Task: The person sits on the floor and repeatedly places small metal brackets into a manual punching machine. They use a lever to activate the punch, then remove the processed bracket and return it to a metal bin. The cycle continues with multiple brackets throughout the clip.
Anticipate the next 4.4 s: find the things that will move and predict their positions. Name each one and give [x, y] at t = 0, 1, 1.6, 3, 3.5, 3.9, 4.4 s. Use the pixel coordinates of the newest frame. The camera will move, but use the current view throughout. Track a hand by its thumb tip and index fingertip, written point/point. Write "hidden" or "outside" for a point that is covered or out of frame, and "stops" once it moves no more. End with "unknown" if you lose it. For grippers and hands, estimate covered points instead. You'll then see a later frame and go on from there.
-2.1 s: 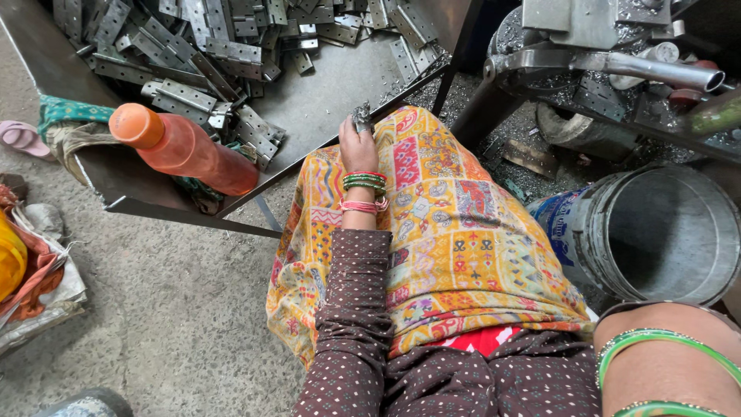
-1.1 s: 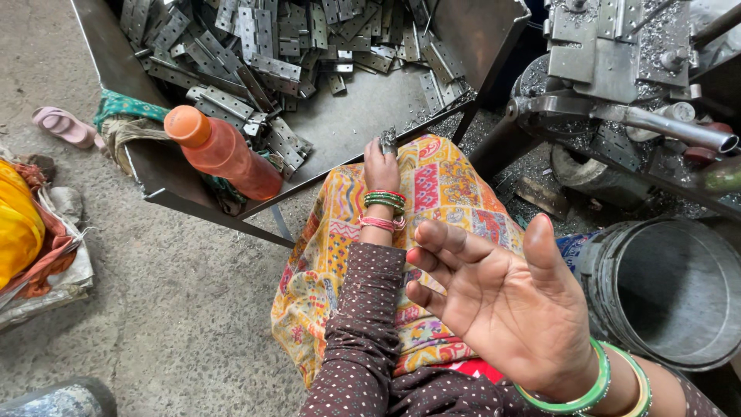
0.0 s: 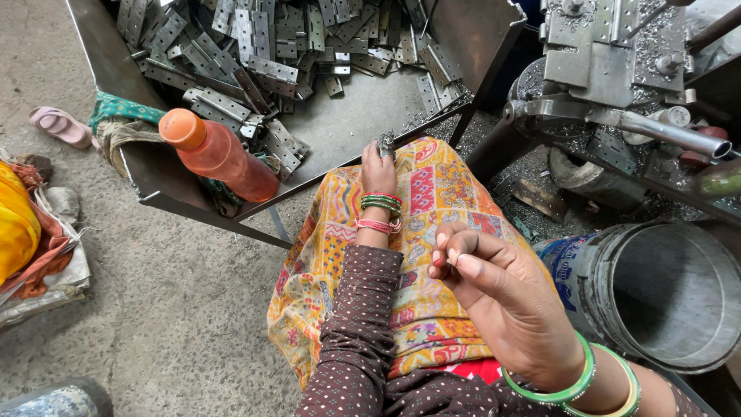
perforated metal hinge: hidden hidden hidden hidden hidden [385, 105] [545, 64]
right hand: [468, 264]/[457, 261] [468, 288]/[461, 288] [455, 252]/[464, 275] [384, 272]/[389, 277] [377, 252]/[380, 261] [367, 256]/[367, 264] [404, 270]/[401, 258]

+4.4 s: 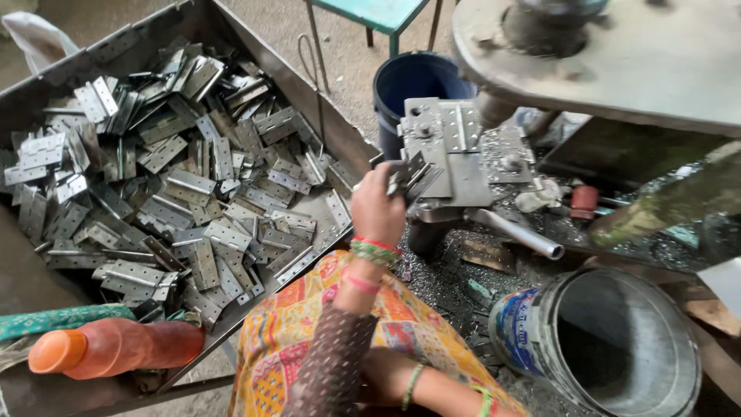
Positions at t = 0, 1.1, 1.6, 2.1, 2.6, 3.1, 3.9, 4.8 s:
steel lever handle: [509, 228] [494, 235] [496, 254] [491, 260] [491, 267] [491, 268] [501, 252] [509, 258]
perforated metal hinge: [460, 127] [460, 127] [459, 119] [459, 117] [458, 106] hidden hidden hidden
perforated metal hinge: [417, 178] [463, 165] [463, 165] [463, 162] [462, 149] [462, 133] [464, 157] [442, 170]
left hand: [394, 193]/[396, 167] [472, 193]/[461, 188] [469, 188]/[461, 186] [468, 185]/[462, 185] [465, 174]/[461, 172] [463, 164]/[458, 169] [468, 195]/[460, 195] [464, 184]/[464, 169]
right hand: [350, 395]/[346, 380] [490, 261]/[512, 250] [493, 279]/[513, 268] [488, 284]/[504, 276] [487, 289]/[505, 284] [485, 292]/[504, 284] [506, 244]/[523, 233] [527, 232]/[545, 220]

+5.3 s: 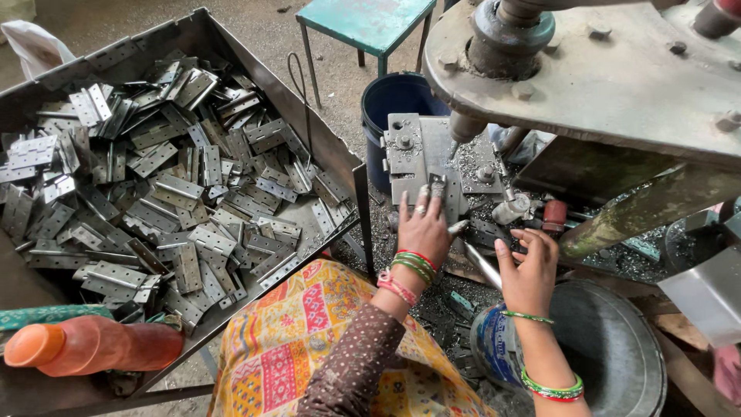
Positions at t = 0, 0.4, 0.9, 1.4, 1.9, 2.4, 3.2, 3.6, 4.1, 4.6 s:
steel lever handle: [482, 264] [473, 256] [478, 264] [477, 269] [473, 270] [476, 272] [509, 251] [496, 253] [476, 255] [474, 256]
perforated metal hinge: [443, 193] [444, 175] [441, 168] [442, 158] [440, 149] [438, 139] stops
perforated metal hinge: hidden hidden hidden hidden hidden hidden [281, 230] [279, 235] [414, 183] [442, 177]
left hand: [451, 222]/[435, 201] [446, 198]/[440, 184] [447, 192]/[441, 183] [449, 183]/[443, 181] [442, 187]/[440, 182] [440, 188]/[441, 182] [294, 250]/[299, 234] [279, 260]/[285, 245] [407, 196]/[404, 172] [451, 200]/[437, 183]
right hand: [497, 243]/[514, 233] [481, 263]/[501, 247] [472, 289]/[493, 281] [469, 292]/[493, 285] [468, 296]/[491, 288] [476, 296]/[491, 293] [529, 247]/[546, 240] [509, 246]/[526, 236] [485, 252]/[497, 240] [479, 261]/[492, 247]

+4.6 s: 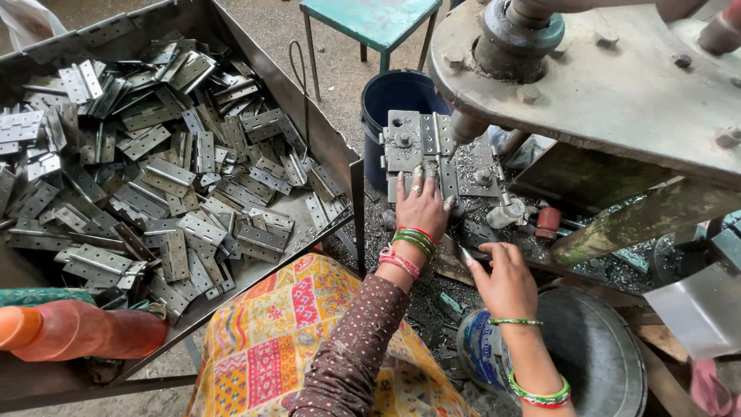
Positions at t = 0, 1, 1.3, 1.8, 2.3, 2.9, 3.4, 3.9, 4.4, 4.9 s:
steel lever handle: [467, 258] [463, 271] [461, 283] [460, 282] [472, 266] [472, 266] [472, 267] [461, 279] [466, 272] [466, 267]
perforated metal hinge: [439, 177] [440, 162] [439, 147] [439, 138] [446, 199] [429, 176] [433, 190] [441, 172] [441, 161] [439, 146]
left hand: [446, 201]/[433, 184] [445, 184]/[438, 178] [443, 177]/[437, 170] [444, 171]/[437, 171] [444, 229]/[442, 219] [439, 185]/[440, 180] [445, 216]/[422, 194] [442, 201]/[437, 187] [444, 187]/[439, 179] [441, 178]/[438, 173]
right hand: [471, 264]/[485, 250] [458, 296]/[479, 293] [456, 302]/[472, 304] [456, 302]/[475, 300] [482, 251]/[502, 241] [490, 249]/[509, 238] [487, 252]/[505, 241] [457, 294]/[482, 276] [459, 294]/[480, 287] [460, 290]/[480, 288]

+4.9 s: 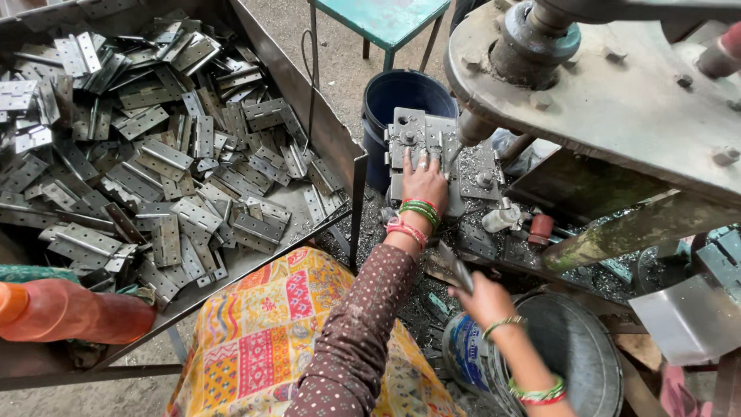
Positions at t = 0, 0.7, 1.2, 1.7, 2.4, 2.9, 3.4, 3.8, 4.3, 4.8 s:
steel lever handle: [459, 269] [454, 283] [473, 261] [480, 260] [468, 261] [468, 259] [458, 260] [462, 263] [451, 285] [454, 282]
perforated metal hinge: [441, 147] [442, 136] [441, 142] [441, 142] [441, 142] [441, 142] [441, 142] [441, 142] [442, 134] [442, 123]
perforated metal hinge: hidden hidden hidden [250, 215] [250, 218] [248, 221] [406, 175] [442, 189] [441, 174] [442, 163]
left hand: [441, 179]/[438, 174] [449, 181]/[444, 179] [283, 221]/[287, 207] [261, 238]/[262, 233] [266, 245]/[269, 231] [268, 246]/[268, 238] [410, 209]/[414, 186] [452, 221]/[434, 198] [442, 201]/[433, 186] [442, 186]/[436, 175]
right hand: [452, 291]/[471, 290] [449, 302]/[465, 303] [486, 263]/[505, 253] [492, 264]/[512, 255] [481, 268]/[495, 258] [481, 269]/[497, 258] [467, 268]/[480, 259] [461, 270]/[474, 259] [441, 305]/[460, 293] [445, 299]/[465, 299]

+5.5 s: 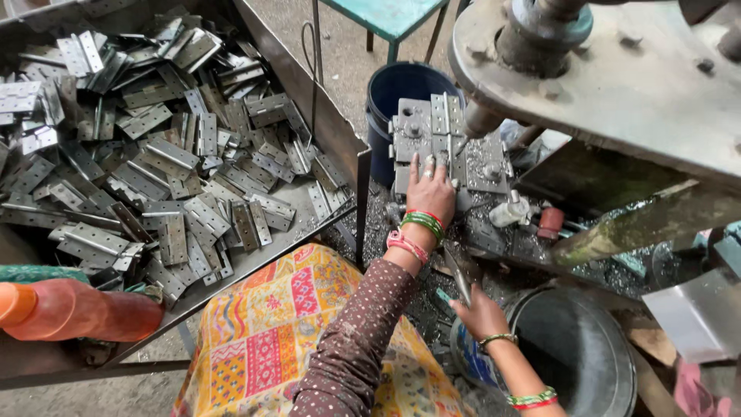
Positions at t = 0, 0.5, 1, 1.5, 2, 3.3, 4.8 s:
steel lever handle: [460, 279] [459, 281] [457, 281] [472, 267] [470, 263] [458, 277] [458, 278]
perforated metal hinge: [448, 155] [448, 143] [447, 130] [455, 211] [437, 161] [449, 174] [447, 144]
left hand: [449, 183]/[442, 176] [446, 176]/[440, 170] [448, 169]/[444, 170] [449, 232]/[448, 220] [447, 172]/[444, 164] [449, 200]/[443, 194] [446, 180]/[441, 167]
right hand: [451, 299]/[472, 296] [451, 299]/[470, 297] [451, 300]/[468, 302] [480, 256]/[501, 243] [483, 254]/[505, 244] [452, 295]/[473, 290] [452, 302]/[471, 291]

